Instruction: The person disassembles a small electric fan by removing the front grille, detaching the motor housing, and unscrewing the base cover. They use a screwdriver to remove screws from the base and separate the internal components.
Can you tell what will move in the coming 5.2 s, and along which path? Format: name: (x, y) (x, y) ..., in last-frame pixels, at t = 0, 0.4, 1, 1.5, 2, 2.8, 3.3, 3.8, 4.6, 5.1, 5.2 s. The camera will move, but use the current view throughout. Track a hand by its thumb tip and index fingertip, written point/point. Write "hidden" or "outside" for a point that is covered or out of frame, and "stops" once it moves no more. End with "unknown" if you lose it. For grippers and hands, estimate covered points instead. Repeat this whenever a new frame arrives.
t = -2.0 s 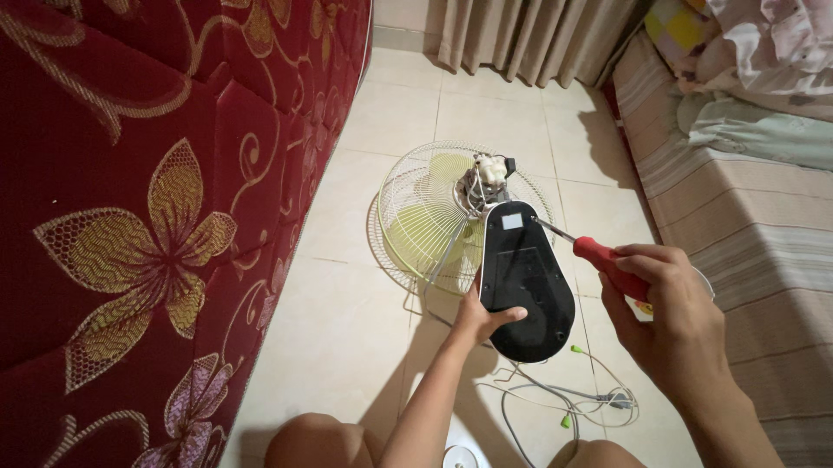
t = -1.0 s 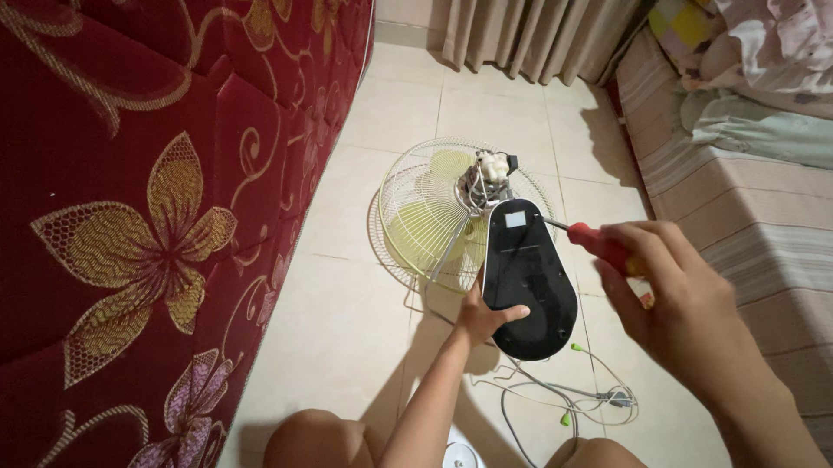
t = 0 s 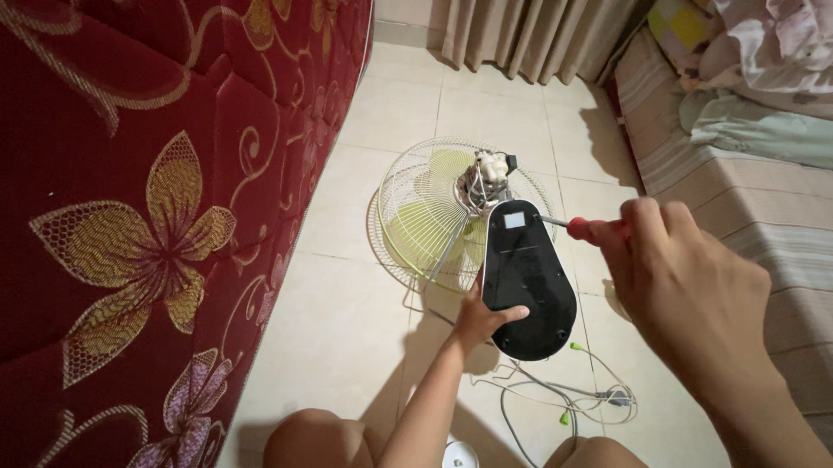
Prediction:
right hand: (601, 246)/(637, 238) (592, 256)/(600, 217) (577, 219)/(623, 209) (584, 257)/(612, 239) (580, 229)/(621, 199) (603, 244)/(604, 223) (590, 234)/(634, 223) (621, 214)/(652, 217) (600, 248)/(629, 230) (611, 268)/(633, 260) (611, 266)/(628, 246)

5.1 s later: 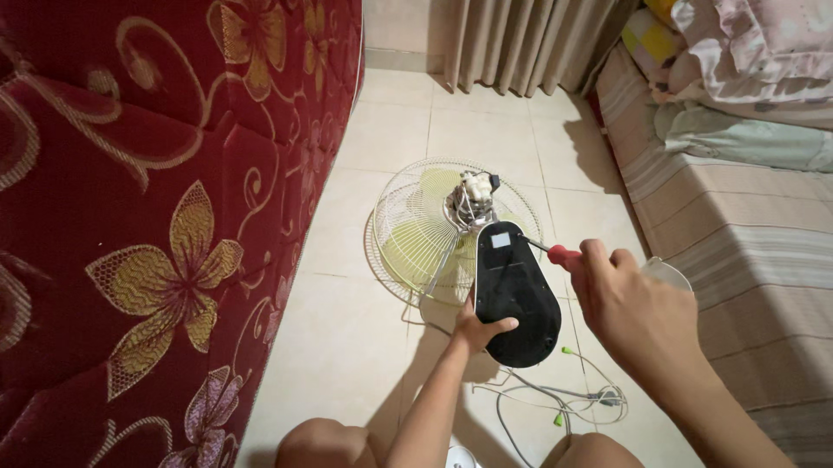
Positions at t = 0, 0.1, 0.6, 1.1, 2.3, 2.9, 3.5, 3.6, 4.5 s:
right hand: (576, 279)/(596, 272) (575, 278)/(590, 260) (568, 263)/(595, 259) (574, 269)/(581, 252) (557, 255)/(578, 222) (575, 249)/(601, 244) (581, 267)/(581, 245) (578, 259)/(585, 246) (580, 268)/(587, 249)

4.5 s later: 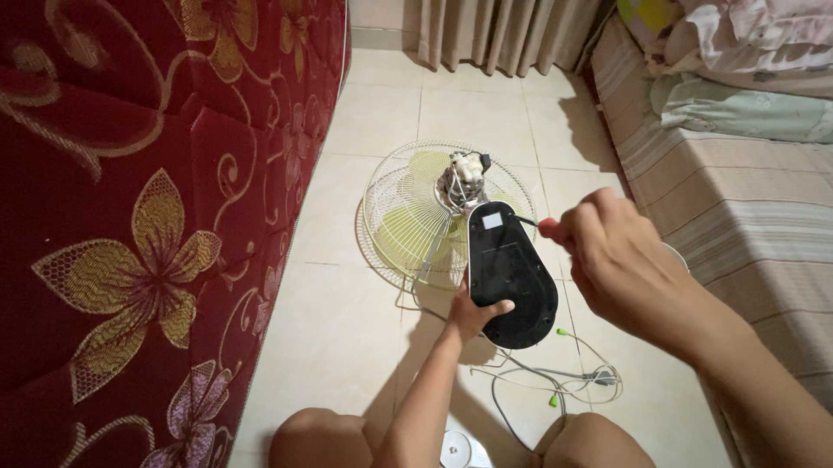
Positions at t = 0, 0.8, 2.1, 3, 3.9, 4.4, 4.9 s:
right hand: (571, 251)/(577, 230) (559, 230)/(601, 229) (575, 253)/(551, 213) (560, 224)/(603, 234) (589, 259)/(542, 217) (562, 239)/(600, 240) (550, 248)/(571, 247)

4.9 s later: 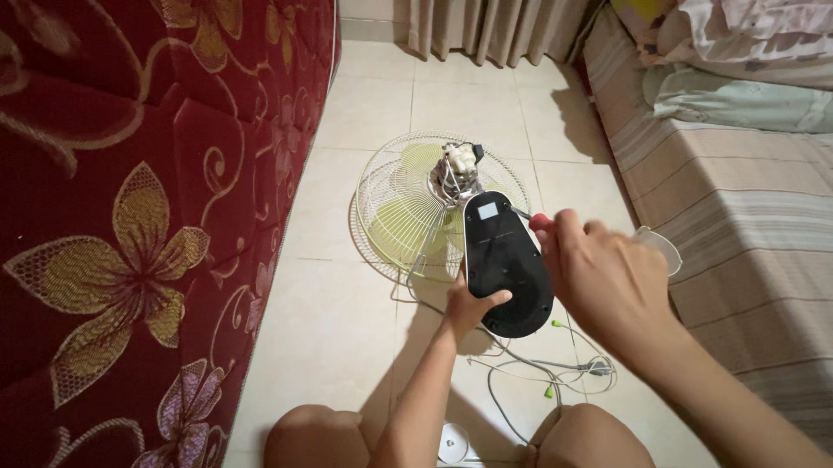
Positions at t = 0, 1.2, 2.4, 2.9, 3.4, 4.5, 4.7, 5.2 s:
red-handled screwdriver: (541, 225) (544, 236) (563, 227) (602, 286) (540, 375) (507, 366) stops
right hand: (542, 239)/(564, 238) (542, 248)/(570, 249) (564, 223)/(593, 230) (641, 333)/(670, 318) (570, 396)/(566, 395) (420, 402)/(417, 395) (416, 399)/(415, 391) (526, 336)/(529, 335)

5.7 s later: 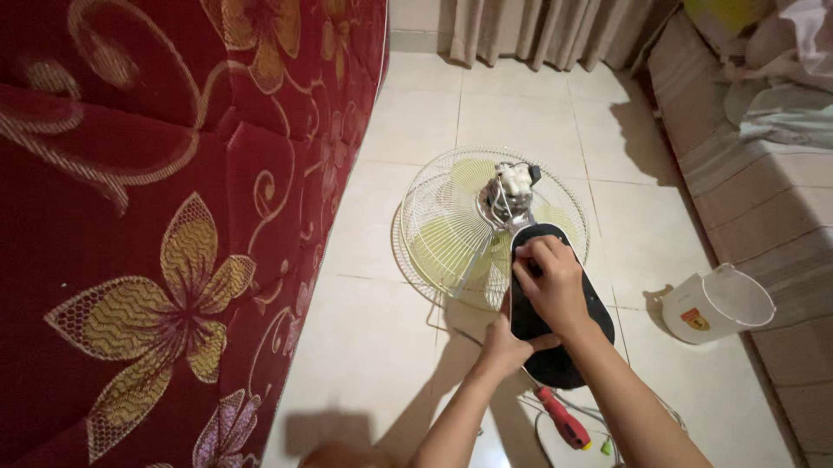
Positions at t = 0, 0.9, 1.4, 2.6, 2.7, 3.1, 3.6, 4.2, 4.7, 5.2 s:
red-handled screwdriver: (560, 415) (560, 415) (560, 415) (560, 415) (560, 415) (551, 404) outside (611, 370) (594, 356) (591, 355)
right hand: (517, 262)/(524, 252) (522, 258)/(516, 248) (516, 256)/(521, 248) (616, 287)/(617, 281) (651, 333)/(656, 326) (550, 419)/(560, 405) outside (616, 387)/(649, 370) (604, 372)/(636, 356) (603, 372)/(629, 356)

